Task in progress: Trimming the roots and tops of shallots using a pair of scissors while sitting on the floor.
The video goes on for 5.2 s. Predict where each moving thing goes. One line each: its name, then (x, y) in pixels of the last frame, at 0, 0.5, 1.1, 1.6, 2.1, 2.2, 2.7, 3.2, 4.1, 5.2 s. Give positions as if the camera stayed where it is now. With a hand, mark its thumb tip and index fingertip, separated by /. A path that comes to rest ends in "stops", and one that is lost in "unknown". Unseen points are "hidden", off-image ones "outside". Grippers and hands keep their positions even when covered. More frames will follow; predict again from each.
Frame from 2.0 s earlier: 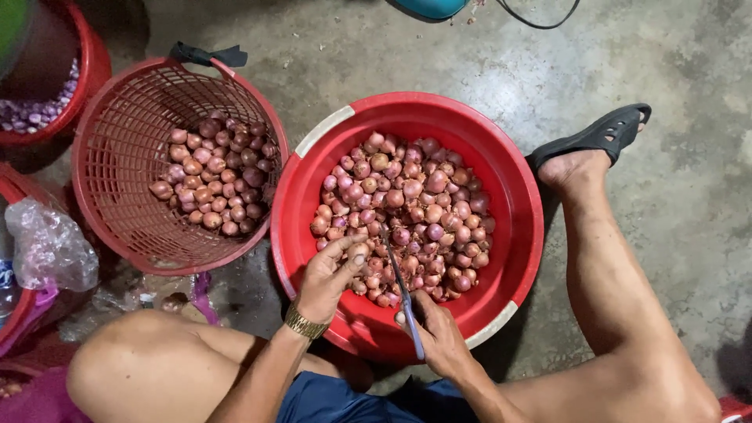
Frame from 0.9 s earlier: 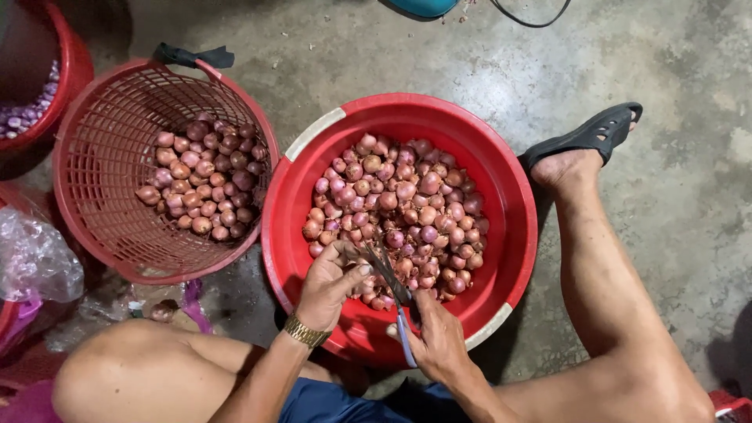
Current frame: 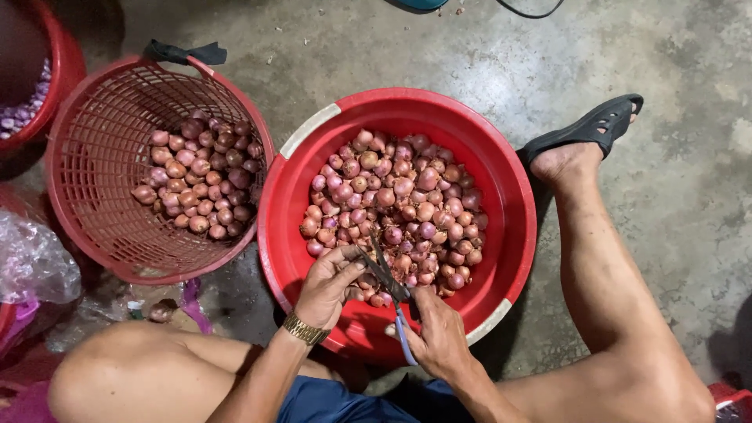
blue-handled scissors: (395, 290) (412, 285) (442, 267) (420, 276) (387, 295) (386, 292) (391, 299) (400, 293) stops
pinkish shallot: (356, 268) (330, 239) hidden hidden hidden hidden hidden hidden hidden hidden
pinkish shallot: hidden hidden hidden hidden (342, 270) (343, 272) (362, 271) (355, 249) (371, 259) (359, 259)
left hand: (359, 268)/(362, 251) (321, 235)/(334, 224) (372, 283)/(367, 268) (368, 263)/(375, 263) (354, 279)/(354, 248) (357, 281)/(355, 253) (366, 283)/(361, 259) (345, 255)/(351, 232) (369, 268)/(362, 251) (359, 258)/(363, 244)
right hand: (388, 325)/(408, 299) (403, 306)/(406, 305) (429, 282)/(425, 292) (402, 306)/(409, 302) (379, 337)/(398, 298) (378, 334)/(401, 298) (386, 328)/(402, 322) (395, 326)/(403, 313) (389, 318)/(408, 315) (387, 322)/(413, 315)

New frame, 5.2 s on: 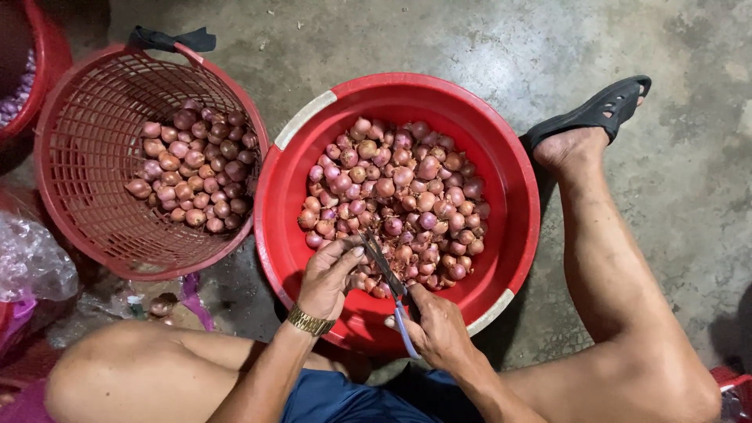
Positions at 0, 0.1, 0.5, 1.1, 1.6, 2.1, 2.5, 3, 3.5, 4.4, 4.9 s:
blue-handled scissors: (398, 289) (398, 289) (399, 290) (399, 279) (401, 285) (463, 254) (463, 255) (422, 272) (388, 290) (395, 283) (397, 293)
pinkish shallot: hidden hidden hidden hidden hidden hidden hidden (390, 242) (350, 254) (359, 261) (362, 256)
left hand: (358, 254)/(361, 240) (354, 254)/(359, 240) (352, 251)/(364, 241) (369, 272)/(367, 247) (364, 264)/(365, 240) (345, 244)/(347, 229) (412, 242)/(399, 243) (373, 240)/(385, 222) (345, 266)/(342, 238) (364, 275)/(364, 239) (368, 268)/(365, 243)
right hand: (387, 320)/(413, 312) (388, 320)/(412, 309) (392, 317)/(410, 311) (389, 312)/(419, 288) (401, 312)/(415, 299) (443, 270)/(441, 283) (434, 279)/(432, 279) (408, 301)/(411, 290) (381, 334)/(403, 299) (386, 326)/(412, 293) (387, 319)/(404, 315)

